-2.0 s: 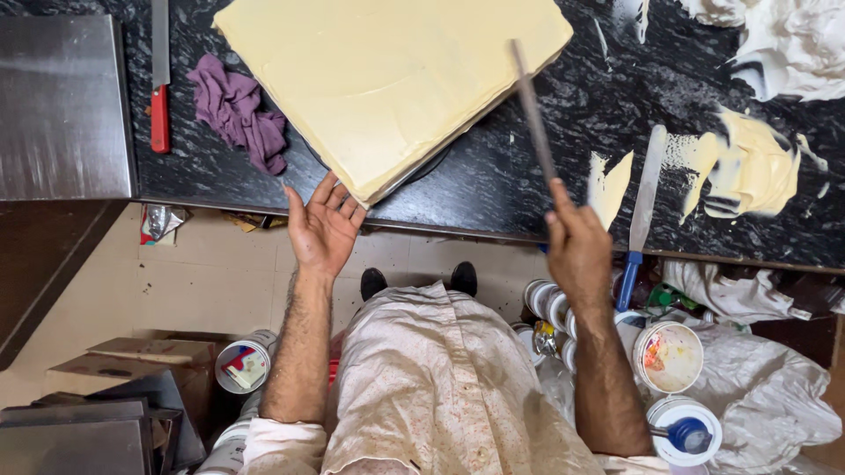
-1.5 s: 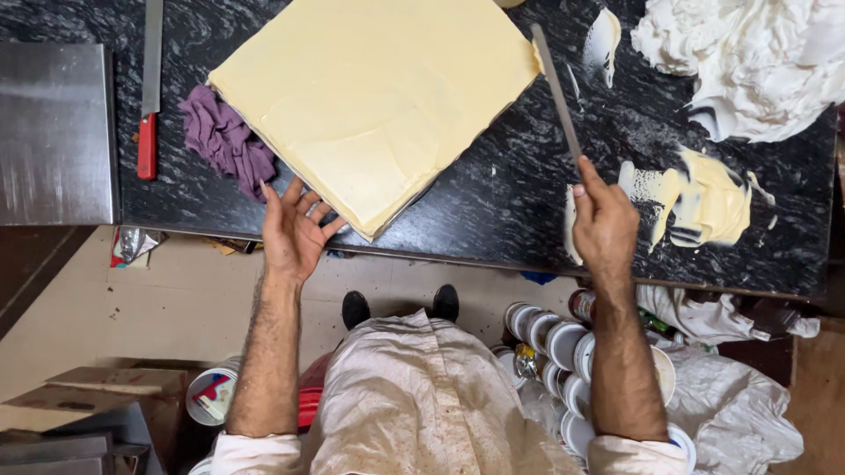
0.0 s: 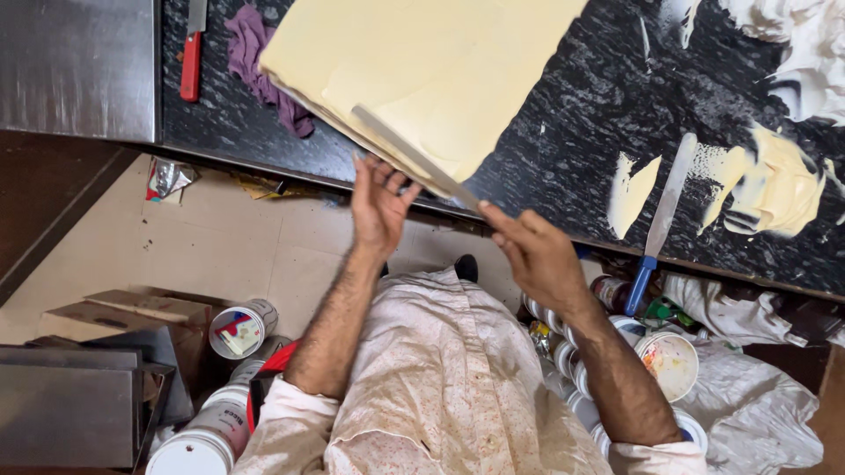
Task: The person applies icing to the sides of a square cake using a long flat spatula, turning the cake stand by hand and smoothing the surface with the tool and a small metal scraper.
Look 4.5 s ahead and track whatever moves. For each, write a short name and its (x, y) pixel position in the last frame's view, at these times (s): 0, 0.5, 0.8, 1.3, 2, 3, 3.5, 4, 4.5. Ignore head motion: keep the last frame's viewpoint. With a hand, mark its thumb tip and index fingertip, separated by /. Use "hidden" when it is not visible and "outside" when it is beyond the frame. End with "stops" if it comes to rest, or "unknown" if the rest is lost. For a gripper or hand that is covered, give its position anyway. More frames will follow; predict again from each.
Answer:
square yellow iced cake on its stand: (422, 46) (438, 46) (414, 50) (412, 41) (387, 44) (404, 52) (406, 42) (413, 36) (414, 47)
long flat spatula with black handle: (436, 173) (602, 131) (568, 118) (442, 161) (638, 140) (557, 11) (460, 48) (354, 136) (605, 182)
left hand: (357, 160)/(386, 147) (290, 172)/(363, 147) (312, 166)/(374, 145) (382, 179)/(405, 159) (200, 152)/(275, 124) (276, 157)/(309, 133) (288, 153)/(317, 128) (286, 148)/(321, 123) (295, 161)/(330, 133)
right hand: (499, 234)/(491, 202) (614, 220)/(622, 185) (584, 199)/(587, 165) (508, 243)/(501, 208) (600, 228)/(619, 188) (594, 107)/(594, 76) (518, 136)/(509, 100) (436, 202)/(419, 171) (594, 252)/(605, 214)

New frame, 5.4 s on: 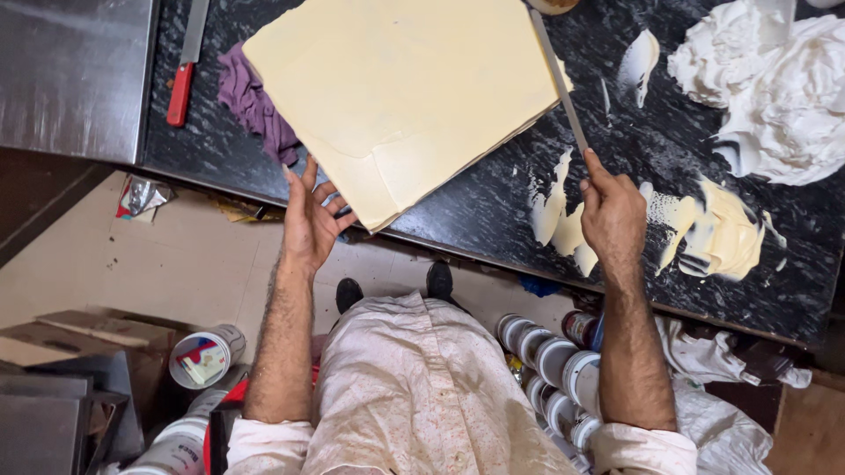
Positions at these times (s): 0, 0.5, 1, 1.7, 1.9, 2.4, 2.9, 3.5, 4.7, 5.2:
square yellow iced cake on its stand: (403, 86) (409, 85) (406, 83) (411, 95) (414, 99) (410, 87) (403, 98) (400, 104) (388, 96) (386, 105)
long flat spatula with black handle: (566, 103) (458, 132) (399, 169) (505, 153) (435, 191) (570, 170) (560, 155) (440, 197) (520, 129) (394, 207)
left hand: (285, 175)/(313, 156) (290, 171)/(317, 153) (268, 179)/(319, 158) (288, 180)/(329, 162) (300, 183)/(334, 165) (349, 214)/(390, 199) (269, 197)/(338, 178) (335, 205)/(374, 189) (251, 207)/(324, 185) (270, 208)/(330, 186)
right hand: (584, 182)/(589, 154) (506, 210)/(497, 177) (467, 248)/(453, 213) (542, 232)/(536, 199) (493, 260)/(481, 232) (555, 254)/(553, 220) (568, 232)/(576, 200) (488, 265)/(480, 234) (546, 206)/(544, 172) (457, 265)/(440, 235)

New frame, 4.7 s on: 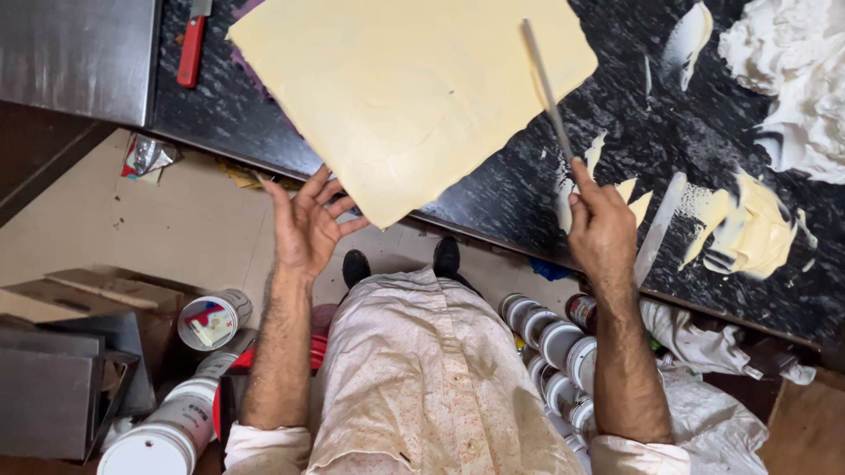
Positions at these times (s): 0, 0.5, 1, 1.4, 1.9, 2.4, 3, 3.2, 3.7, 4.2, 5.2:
square yellow iced cake on its stand: (412, 69) (408, 78) (428, 74) (426, 83) (441, 89) (431, 74) (431, 35) (423, 30) (434, 21) (418, 52) (434, 37)
long flat spatula with black handle: (554, 112) (412, 191) (593, 157) (586, 138) (438, 220) (546, 211) (583, 111) (441, 86) (417, 99) (454, 208) (598, 109)
left hand: (263, 185)/(338, 162) (282, 187)/(344, 163) (335, 202)/(397, 189) (293, 184)/(365, 163) (330, 191)/(387, 167) (359, 194)/(397, 174) (227, 105)/(269, 74) (226, 86)/(270, 55) (262, 67)/(294, 41) (236, 102)/(267, 74) (271, 135)/(332, 112)
right hand: (574, 198)/(577, 162) (475, 256)/(459, 223) (591, 246)/(603, 210) (592, 223)/(600, 188) (498, 283)/(487, 250) (540, 267)/(555, 246) (590, 197)/(610, 142) (500, 162)/(472, 122) (462, 115)/(420, 100) (511, 251)/(475, 215) (587, 178)/(606, 136)

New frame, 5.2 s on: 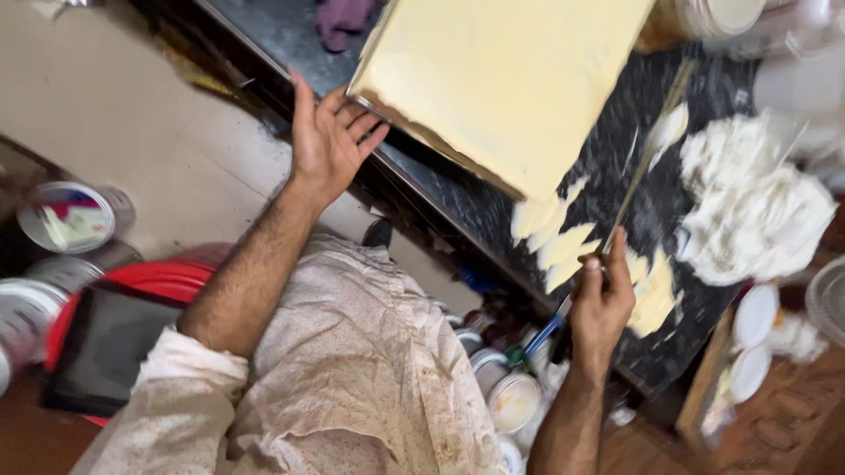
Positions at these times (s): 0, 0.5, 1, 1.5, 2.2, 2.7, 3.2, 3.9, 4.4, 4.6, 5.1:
square yellow iced cake on its stand: (508, 63) (495, 48) (491, 72) (484, 99) (519, 61) (508, 55) (506, 110) (586, 162) stops
long flat spatula with black handle: (627, 205) (484, 142) (480, 244) (512, 208) (567, 148) (508, 130) (510, 272) (571, 348) (539, 288) (532, 331) (675, 381)
left hand: (288, 78)/(357, 83) (306, 29)/(362, 34) (281, 44)/(334, 37) (360, 129)/(426, 140) (315, 17)/(372, 24) (335, 13)/(384, 19) (280, 33)/(327, 29) (447, 259)/(456, 248) (433, 272)/(441, 258) (453, 291)/(459, 280) outside
right hand: (592, 262)/(624, 231) (514, 178)/(489, 149) (523, 280)/(498, 251) (501, 272)/(515, 237) (574, 230)/(583, 197) (534, 159)/(508, 128) (552, 307)/(527, 277) (554, 363)/(575, 356) (516, 327)/(542, 311) (526, 360)/(534, 333) (636, 412)/(662, 400)

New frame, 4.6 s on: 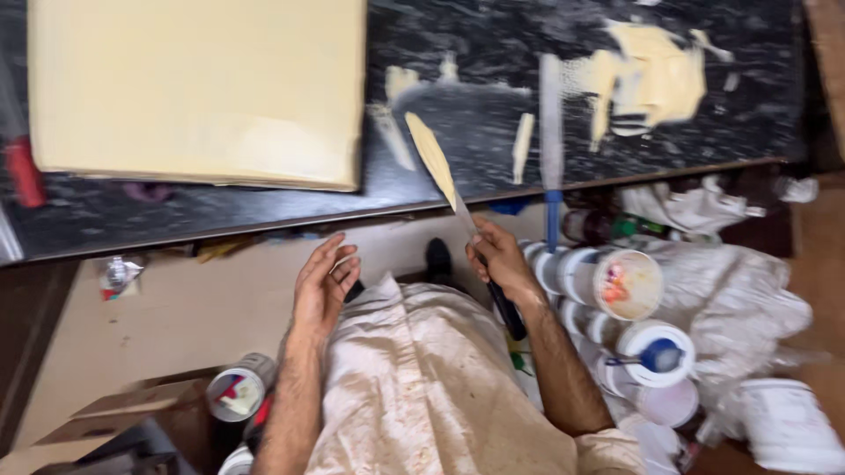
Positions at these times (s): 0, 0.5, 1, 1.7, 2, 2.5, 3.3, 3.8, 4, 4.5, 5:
square yellow iced cake on its stand: (198, 73) (198, 73) (198, 73) (198, 73) (198, 73) (215, 54) (165, 95) (187, 54) (200, 64) (217, 88) (213, 67)
long flat spatula with black handle: (462, 211) (660, 119) (555, 168) (482, 97) (442, 180) (612, 96) (447, 186) (245, 119) (233, 128) (352, 208) (475, 160)
left hand: (329, 252)/(340, 235) outside/(810, 443) outside (379, 323)/(382, 311) (390, 282)/(390, 268) (347, 200)/(328, 159) (201, 247)/(202, 213) (92, 173)/(135, 142) (103, 172)/(142, 139) (97, 212)/(132, 176) (364, 233)/(370, 226)
right hand: (477, 239)/(469, 210) (650, 186)/(661, 151) (543, 192)/(553, 170) (499, 149)/(497, 122) (483, 230)/(476, 198) (610, 150)/(624, 119) (458, 218)/(452, 202) (315, 147)/(275, 130) (292, 129)/(237, 129) (405, 204)/(361, 205) (490, 221)/(480, 185)

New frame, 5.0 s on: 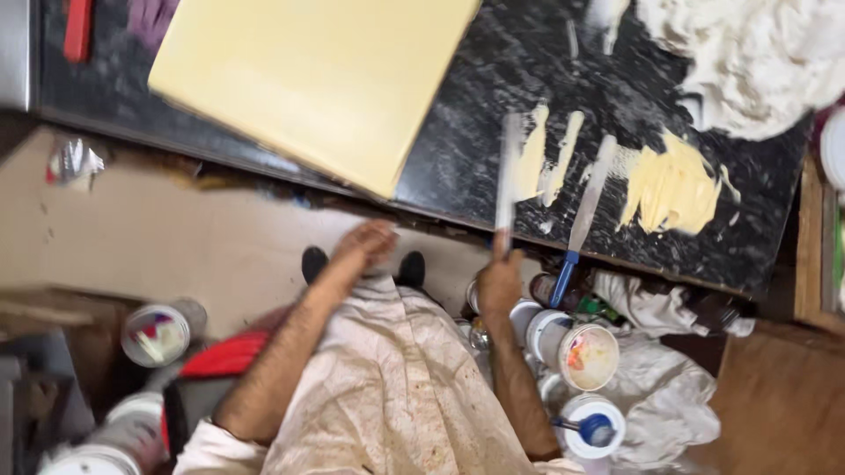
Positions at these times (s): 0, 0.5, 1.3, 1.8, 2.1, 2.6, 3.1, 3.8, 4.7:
long flat spatula with black handle: (506, 205) (526, 178) (476, 168) (510, 202) (505, 216) (438, 226) (401, 188) (443, 190) (528, 167)
small spatula with blue handle: (584, 218) (584, 218) (480, 211) (569, 248) (502, 222) (558, 215) (605, 248) (618, 197) (591, 204)
left hand: (384, 234)/(389, 228) (478, 289)/(481, 292) (432, 277)/(435, 279) (435, 282)/(436, 288) (429, 262)/(428, 272) (357, 285)/(362, 291) (336, 269)/(346, 269) (369, 256)/(377, 260) (460, 265)/(464, 260)
right hand: (498, 264)/(502, 229) (555, 236)/(582, 216) (496, 268)/(502, 243) (578, 284)/(564, 278) (530, 285)/(542, 266) (572, 274)/(581, 253) (612, 287)/(601, 279) (612, 220)/(620, 211) (570, 252)/(587, 241)

